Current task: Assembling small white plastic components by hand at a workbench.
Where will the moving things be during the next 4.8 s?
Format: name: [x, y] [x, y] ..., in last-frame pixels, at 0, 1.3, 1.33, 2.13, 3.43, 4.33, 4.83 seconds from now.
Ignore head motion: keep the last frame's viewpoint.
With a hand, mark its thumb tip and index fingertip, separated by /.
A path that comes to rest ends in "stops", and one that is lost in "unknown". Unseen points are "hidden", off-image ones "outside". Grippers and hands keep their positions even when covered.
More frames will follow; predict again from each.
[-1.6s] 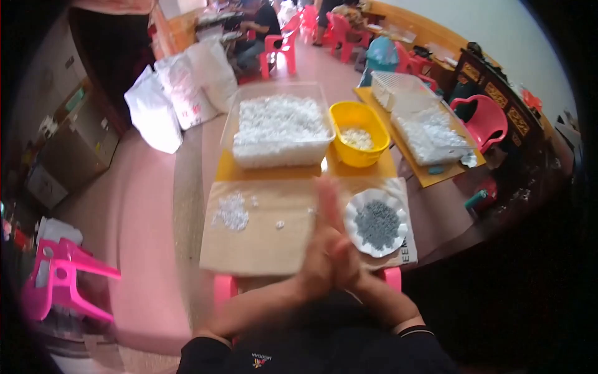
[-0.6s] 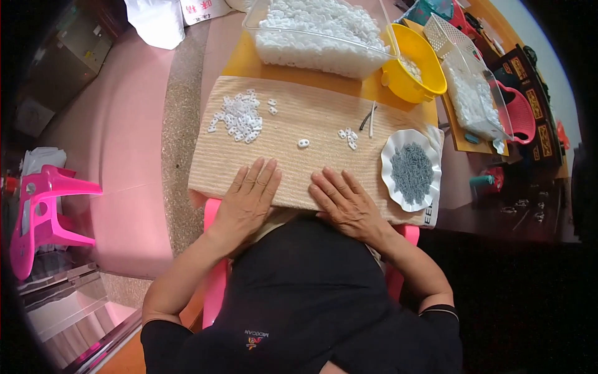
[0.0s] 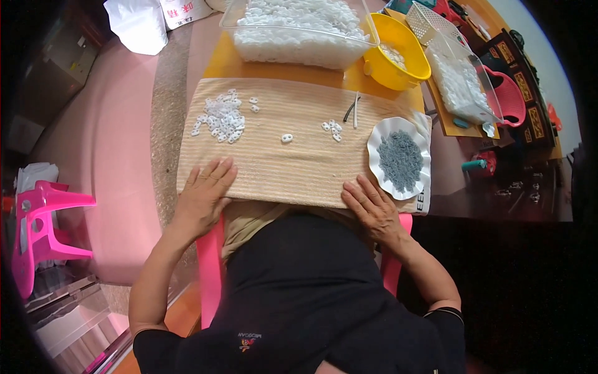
left hand: [225, 200]/[234, 168] [194, 163]/[185, 143] [194, 163]/[186, 143] [197, 160]/[190, 143] [311, 169]/[310, 161] [326, 162]/[325, 157] [329, 170]/[328, 166]
right hand: [360, 210]/[347, 192] [434, 167]/[436, 160] [435, 166]/[437, 159] [428, 158]/[426, 154] [345, 140]/[349, 139] [380, 180]/[383, 176] [399, 185]/[404, 179]

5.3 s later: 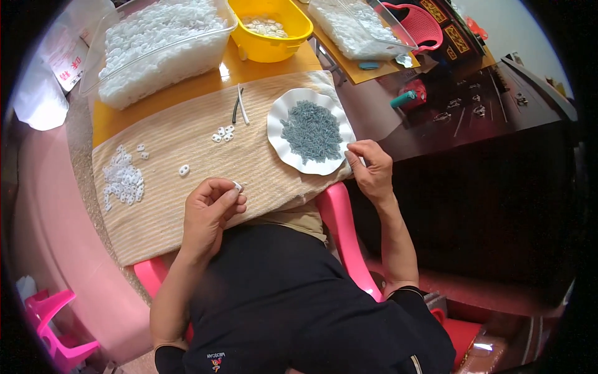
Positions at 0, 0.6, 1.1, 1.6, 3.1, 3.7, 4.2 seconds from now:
left hand: [234, 191]/[233, 187] [236, 192]/[234, 189] [235, 193]/[235, 189] [235, 192]/[235, 190] [241, 200]/[238, 198] [247, 196]/[250, 189] [272, 186]/[275, 183]
right hand: [350, 152]/[352, 147] [338, 154]/[338, 149] [330, 153]/[331, 148] [310, 167]/[312, 156] [313, 165]/[316, 163] [312, 166]/[314, 166] [304, 173]/[304, 174]

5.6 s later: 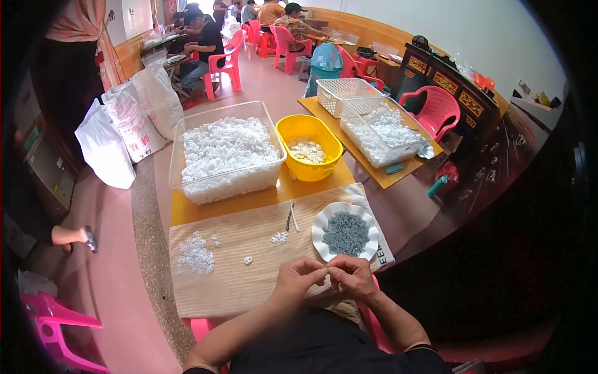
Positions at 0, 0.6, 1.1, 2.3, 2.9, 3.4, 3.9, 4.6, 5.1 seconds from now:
small white two-hole plastic piece: hidden hidden hidden [335, 260] [318, 267] [304, 273] [304, 275] stops
left hand: [325, 270]/[324, 269] [327, 271]/[326, 268] [329, 267]/[328, 266] [332, 264]/[331, 263] [321, 270]/[321, 269] [302, 273]/[304, 270] [300, 277]/[302, 273] stops
right hand: [332, 270]/[328, 271] [334, 267]/[331, 270] [336, 265]/[332, 266] [341, 263]/[338, 262] [329, 273]/[326, 268] [318, 275]/[315, 273] [314, 278]/[311, 276] [321, 271]/[319, 269] [329, 275]/[329, 272]

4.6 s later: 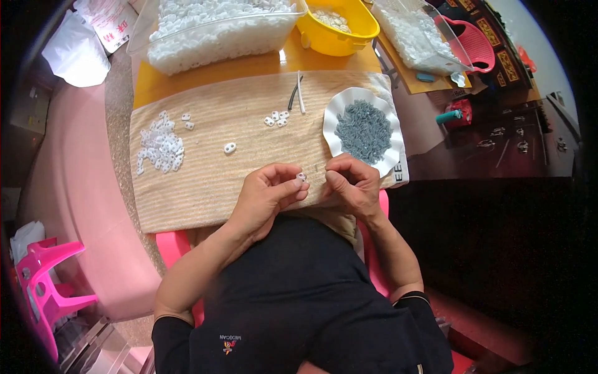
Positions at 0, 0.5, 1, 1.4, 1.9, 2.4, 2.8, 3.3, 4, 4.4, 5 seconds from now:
tiny grey pin: hidden hidden [348, 159] [321, 174] [309, 180] [310, 178] [310, 178] [309, 180] hidden hidden hidden
right hand: [329, 175]/[326, 171] [337, 181]/[338, 178] [351, 165]/[351, 165] [326, 178]/[324, 175] [314, 182]/[310, 180] [314, 181]/[311, 179] [314, 180]/[312, 178] [313, 181]/[311, 182] [312, 180]/[308, 184] [314, 179]/[309, 185] [313, 178]/[309, 189]

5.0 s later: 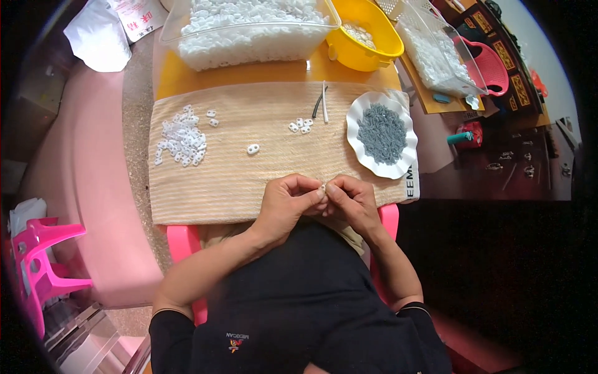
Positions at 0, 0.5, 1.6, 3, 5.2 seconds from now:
small white two-hole plastic piece: [322, 188] [297, 190] [254, 183] [256, 183] [261, 185]
white oval two-hole plastic housing: [252, 149] [252, 149] [258, 151] [276, 167] [273, 177]
left hand: [320, 192]/[321, 188] [294, 195]/[294, 188] [251, 188]/[249, 182] [252, 188]/[251, 181] [258, 190]/[257, 182]
right hand: [330, 186]/[325, 196] [319, 184]/[313, 183] [260, 153]/[266, 147] [279, 172]/[274, 161] [278, 185]/[268, 170]

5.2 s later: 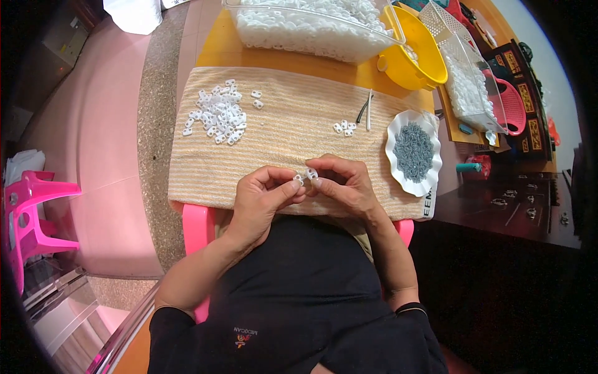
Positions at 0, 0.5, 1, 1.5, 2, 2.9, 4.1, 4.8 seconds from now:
white oval two-hole plastic housing: [312, 174] [312, 174] [312, 176] [308, 178] [307, 180] [310, 183] stops
left hand: [294, 183]/[294, 175] [295, 183]/[295, 175] [295, 183]/[295, 175] [298, 183]/[297, 176] [298, 184]/[298, 178] [300, 187]/[302, 179] [299, 187]/[298, 183] [299, 189]/[297, 187]
right hand: [315, 183]/[307, 165] [316, 183]/[307, 167] [316, 184]/[307, 167] [312, 186]/[304, 172] [311, 187]/[304, 174] [312, 189]/[306, 176] [309, 197]/[303, 178] [307, 194]/[305, 182]

